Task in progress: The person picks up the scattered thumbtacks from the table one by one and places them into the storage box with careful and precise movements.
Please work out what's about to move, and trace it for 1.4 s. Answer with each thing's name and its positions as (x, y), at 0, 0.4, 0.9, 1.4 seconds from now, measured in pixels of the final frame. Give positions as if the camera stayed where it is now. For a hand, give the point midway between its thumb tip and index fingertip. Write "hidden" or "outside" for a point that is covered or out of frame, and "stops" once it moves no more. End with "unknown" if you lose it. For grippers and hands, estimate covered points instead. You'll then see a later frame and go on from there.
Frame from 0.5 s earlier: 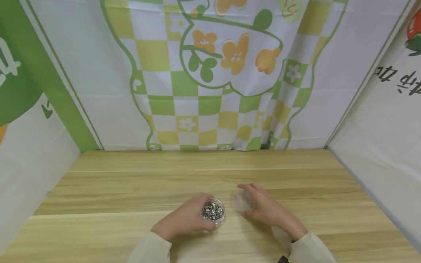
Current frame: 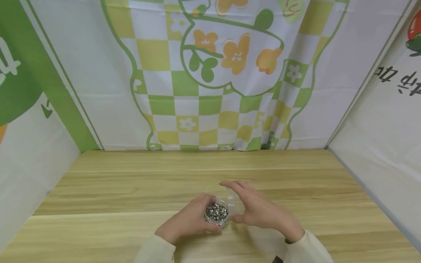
clear round plastic lid: (233, 202) (217, 210) (215, 210) hidden
right hand: (220, 199) (207, 209) (206, 211) unknown

